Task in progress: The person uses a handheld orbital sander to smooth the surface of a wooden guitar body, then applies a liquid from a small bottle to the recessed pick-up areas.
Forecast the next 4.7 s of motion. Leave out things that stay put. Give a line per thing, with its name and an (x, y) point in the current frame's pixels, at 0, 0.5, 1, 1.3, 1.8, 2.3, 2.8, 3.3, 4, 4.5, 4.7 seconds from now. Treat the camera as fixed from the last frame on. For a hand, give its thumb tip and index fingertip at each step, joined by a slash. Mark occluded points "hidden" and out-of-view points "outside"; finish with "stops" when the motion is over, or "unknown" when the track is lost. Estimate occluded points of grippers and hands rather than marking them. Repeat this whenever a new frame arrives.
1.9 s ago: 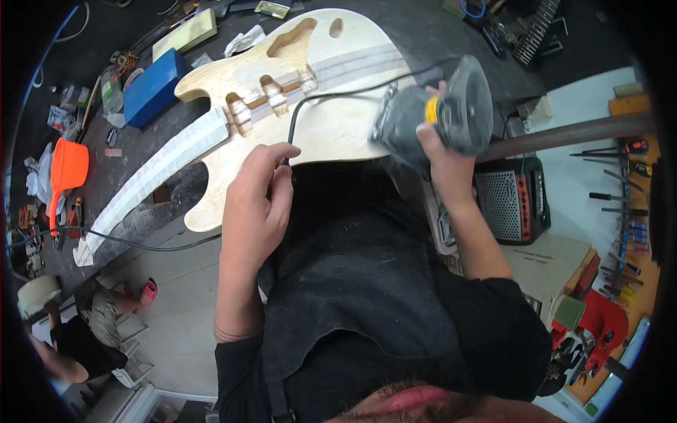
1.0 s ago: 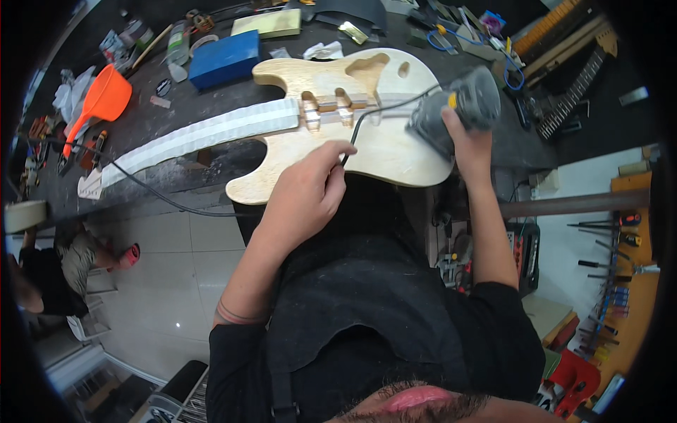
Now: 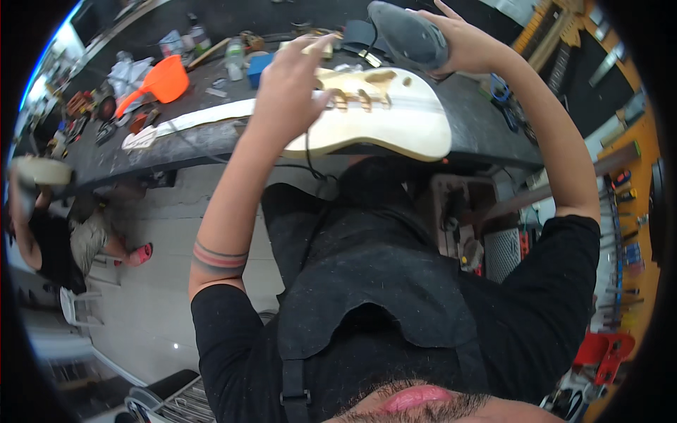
grey handheld electric sander: (407, 37) (224, 13) (81, 292) (89, 294) (70, 235) (94, 214) (76, 127) (124, 99) (150, 88) (177, 92) (182, 95)
small white squeeze bottle with needle tip: (234, 72) (234, 72) (234, 72) (234, 72) (234, 72) (234, 72) (234, 72) (234, 72) (235, 73) (242, 58) (257, 48)
left hand: (330, 87)/(331, 44) (219, 54)/outside (82, 316)/(82, 305) (87, 311)/(90, 306) (63, 227)/(52, 244) (84, 210)/(70, 208) (79, 129)/(52, 128) (120, 105)/(109, 82) (137, 88)/(142, 61) (157, 100)/(171, 71) (162, 103)/(177, 75)
right hand: (430, 75)/(405, 18) outside outside (479, 76)/(473, 67) (485, 121)/(480, 113) (346, 41)/(345, 40) (252, 75)/(251, 59) (253, 80)/(253, 67) (251, 81)/(254, 70) (254, 67)/(257, 60) (266, 59)/(271, 53)

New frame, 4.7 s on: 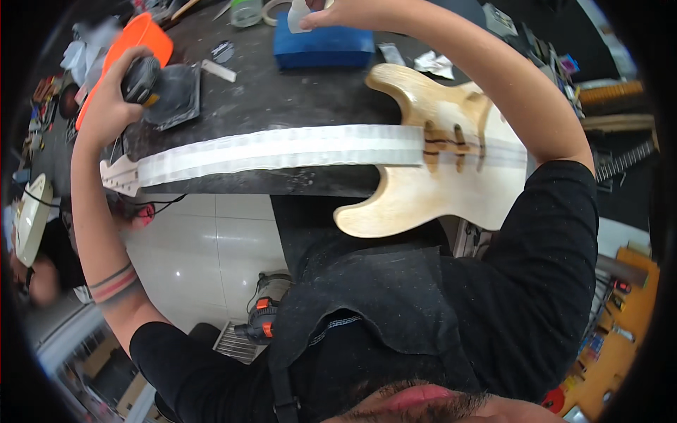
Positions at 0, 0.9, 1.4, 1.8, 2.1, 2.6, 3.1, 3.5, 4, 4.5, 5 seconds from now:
small white squeeze bottle with needle tip: (299, 16) (473, 114) (406, 195) (415, 194) (419, 190) (418, 189) (348, 171) (319, 170) (330, 157) (341, 183) (359, 158)
left hand: (131, 111)/(146, 54) (446, 109)/(416, 70) (406, 203)/(393, 188) (416, 202)/(409, 186) (420, 200)/(413, 180) (421, 200)/(412, 179) (365, 184)/(350, 151) (329, 186)/(322, 149) (337, 176)/(330, 139) (343, 199)/(339, 164) (366, 172)/(356, 142)
right hand: (308, 24)/(315, 8) (480, 114)/(458, 86) (508, 78)/(497, 76) (509, 75)/(495, 72) (510, 76)/(497, 70) (512, 75)/(501, 74) (509, 75)/(499, 73) (523, 87)/(515, 73) (424, 265)/(439, 211) (524, 167)/(532, 144) (496, 156)/(501, 125)

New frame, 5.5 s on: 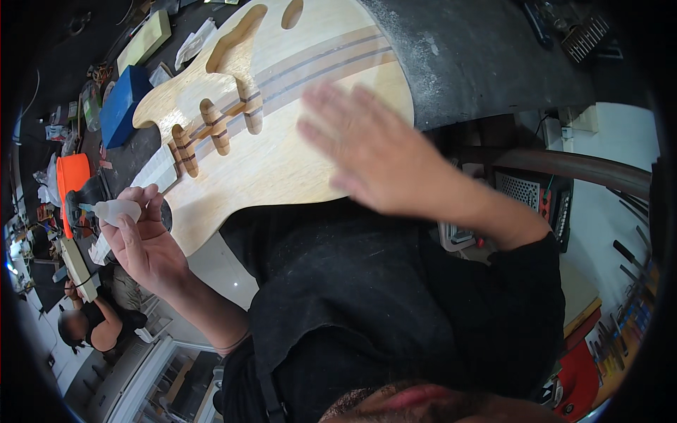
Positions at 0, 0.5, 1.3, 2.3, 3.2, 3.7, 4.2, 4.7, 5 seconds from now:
unfinished wooden guitar with taped neck: (216, 128) (216, 128) (216, 128) (216, 128) (216, 128) (216, 129) (212, 134) (143, 216) (149, 209)
small white squeeze bottle with needle tip: (117, 211) (113, 207) (84, 221) (135, 67) (128, 54) hidden hidden hidden (120, 53)
left hand: (119, 221)/(118, 197) (114, 217)/(114, 194) (85, 229)/(81, 210) (144, 81)/(142, 67) (169, 260)/(162, 257) (169, 248)/(159, 244) (207, 244)/(181, 215) (145, 270)/(135, 262) (158, 227)/(133, 235)
right hand: (329, 181)/(300, 122) (332, 74)/(300, 37) (323, 23)/outside (138, 71)/(159, 61) (127, 59)/(128, 39) (135, 181)/(156, 150) (146, 195)/(172, 175) (83, 269)/(100, 229) unknown

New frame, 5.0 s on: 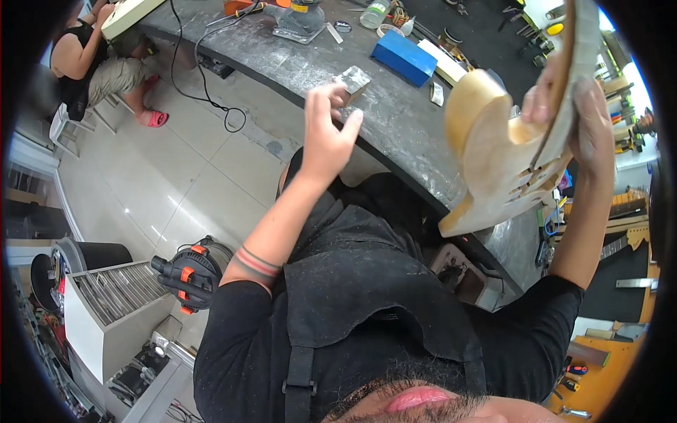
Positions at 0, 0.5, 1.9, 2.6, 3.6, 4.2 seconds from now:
unfinished wooden guitar with taped neck: (526, 178) (494, 195) (391, 102) (377, 98) (368, 102) (387, 109)
small dusty wooden block: (352, 84) (360, 89) hidden (431, 155) (461, 183) (461, 184)
left hand: (359, 116)/(344, 87) (364, 101)/(351, 72) (266, 57)/(277, 58) (271, 51)/(281, 53) (291, 47)/(290, 47) (294, 70)/(288, 57)
right hand: (584, 78)/(537, 67) (631, 162)/(608, 143) (483, 173)/(472, 155) (427, 161)/(462, 145) (462, 194)/(476, 178) (478, 209)/(485, 210)

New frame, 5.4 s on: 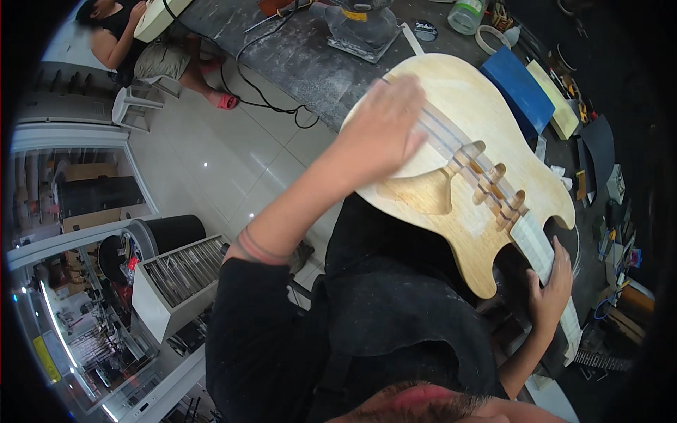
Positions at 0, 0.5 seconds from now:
left hand: (422, 134)/(422, 89) (354, 114)/(364, 88)

